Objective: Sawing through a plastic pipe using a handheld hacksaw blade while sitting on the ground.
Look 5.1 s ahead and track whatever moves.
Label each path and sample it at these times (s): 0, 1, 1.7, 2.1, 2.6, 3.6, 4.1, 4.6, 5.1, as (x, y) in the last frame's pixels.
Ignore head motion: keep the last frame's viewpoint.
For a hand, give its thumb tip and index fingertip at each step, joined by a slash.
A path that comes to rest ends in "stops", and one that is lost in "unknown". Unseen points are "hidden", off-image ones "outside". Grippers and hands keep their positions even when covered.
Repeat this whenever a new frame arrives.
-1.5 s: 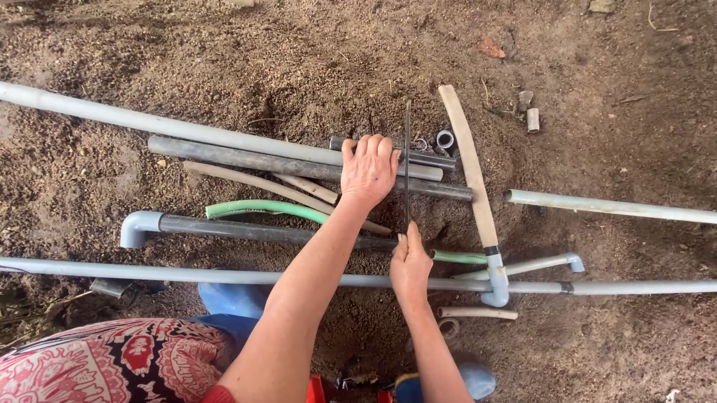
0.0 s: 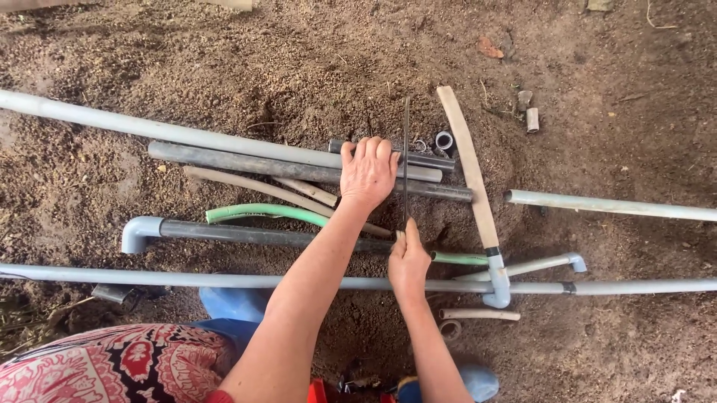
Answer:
hacksaw blade: (406, 166) (405, 165) (405, 171) (405, 171) (406, 167) (405, 163) (406, 174) (458, 195) (485, 234)
short dark gray plastic pipe: (392, 156) (392, 155) (392, 155) (391, 155) (393, 154) (391, 154) (392, 157) (392, 156) (450, 135)
left hand: (396, 155)/(386, 147) (396, 154)/(385, 145) (397, 155)/(385, 147) (396, 153)/(385, 146) (397, 154)/(387, 145) (396, 153)/(386, 145) (396, 156)/(385, 148) (390, 166)/(387, 145) (438, 114)/(447, 134)
right hand: (401, 234)/(410, 215) (400, 230)/(409, 214) (400, 240)/(409, 221) (401, 241)/(410, 222) (403, 236)/(410, 216) (400, 230)/(409, 211) (404, 245)/(411, 226) (434, 281)/(444, 251) (475, 343)/(484, 301)

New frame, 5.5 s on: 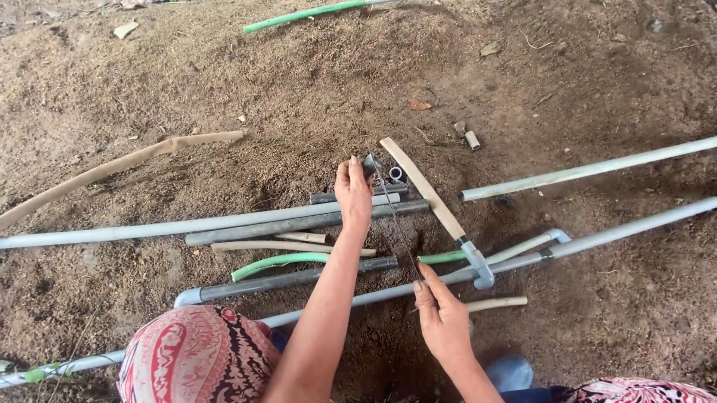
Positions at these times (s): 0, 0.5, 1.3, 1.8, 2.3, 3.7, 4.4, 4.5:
hacksaw blade: (394, 215) (403, 211) (378, 221) (369, 217) (367, 219) (373, 218) stops
short dark gray plastic pipe: (364, 169) (361, 192) (357, 203) stops
left hand: (352, 160)/(365, 166) (362, 201)/(348, 184) (354, 204)/(347, 197) (352, 200)/(346, 196) (354, 199)/(349, 195) (362, 198)/(354, 195) stops
right hand: (416, 291)/(421, 266) (425, 286)/(426, 265) (395, 267)/(395, 258) (390, 265)/(390, 258) (386, 266)/(386, 260) (390, 266)/(390, 260) (384, 258)/(386, 252) (385, 263)/(388, 256)

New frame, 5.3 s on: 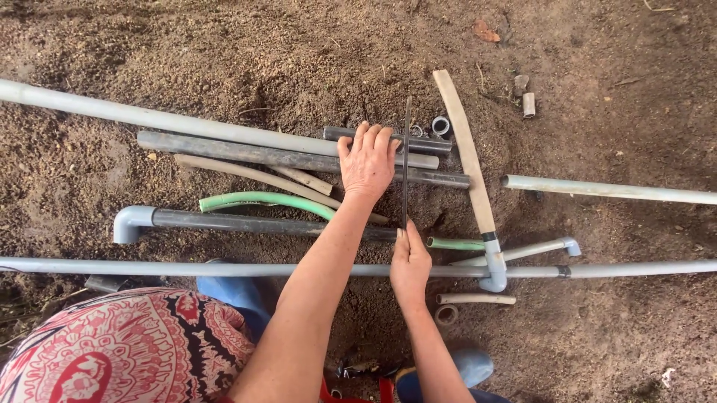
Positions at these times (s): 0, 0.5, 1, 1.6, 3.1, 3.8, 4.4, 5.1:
hacksaw blade: (406, 165) (406, 158) (407, 147) (405, 161) (405, 157) (408, 150) (407, 169) (409, 155)
right hand: (401, 233)/(408, 222) (401, 224)/(407, 213) (402, 214)/(408, 204) (400, 226)/(407, 213) (400, 225)/(408, 212) (401, 217)/(409, 204) (401, 239)/(409, 224) (402, 222)/(410, 209)

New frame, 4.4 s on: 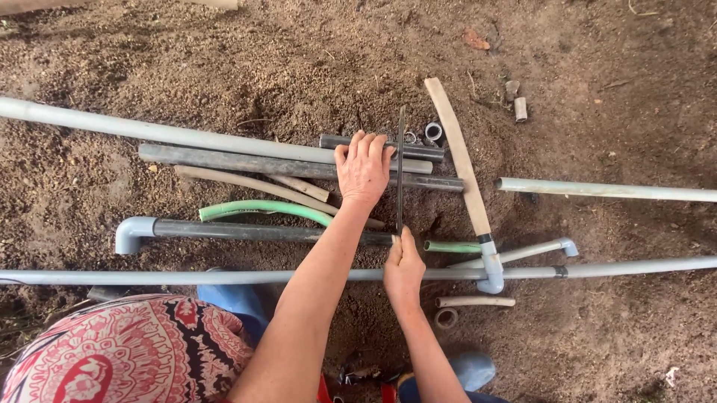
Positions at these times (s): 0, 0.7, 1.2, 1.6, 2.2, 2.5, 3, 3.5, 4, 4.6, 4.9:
hacksaw blade: (400, 172) (401, 159) (400, 170) (399, 169) (401, 151) (400, 166) (401, 152) (401, 150) (402, 158) (402, 167) (404, 165)
right hand: (396, 241)/(405, 227) (397, 225)/(404, 212) (395, 237)/(405, 225) (395, 235)/(404, 222) (399, 217)/(407, 204) (395, 235)/(403, 222) (401, 220)/(408, 206) (400, 216)/(408, 203) (402, 224)/(408, 212) (402, 233)/(407, 219) (402, 233)/(407, 219)

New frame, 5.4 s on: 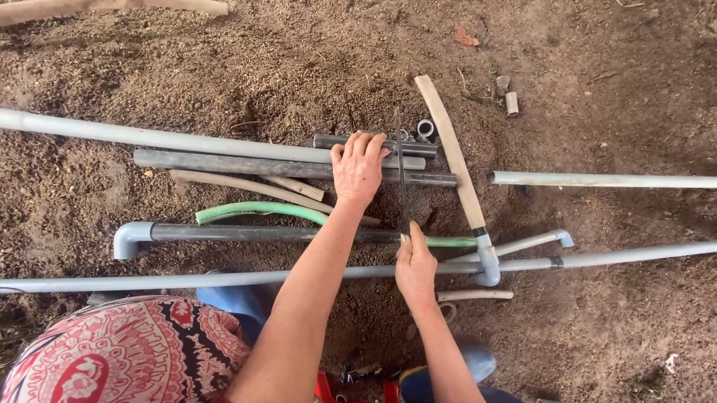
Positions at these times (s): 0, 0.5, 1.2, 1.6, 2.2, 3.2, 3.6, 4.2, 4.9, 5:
hacksaw blade: (402, 170) (398, 174) (398, 151) (399, 154) (398, 151) (398, 160) (399, 158) (396, 163) (393, 162) (393, 152)
right hand: (408, 237)/(409, 223) (403, 240)/(406, 224) (400, 217)/(407, 201) (402, 220)/(408, 204) (403, 213)/(410, 200) (401, 225)/(408, 210) (404, 222)/(410, 208) (399, 226)/(407, 213) (396, 227)/(399, 212) (397, 219)/(399, 204)

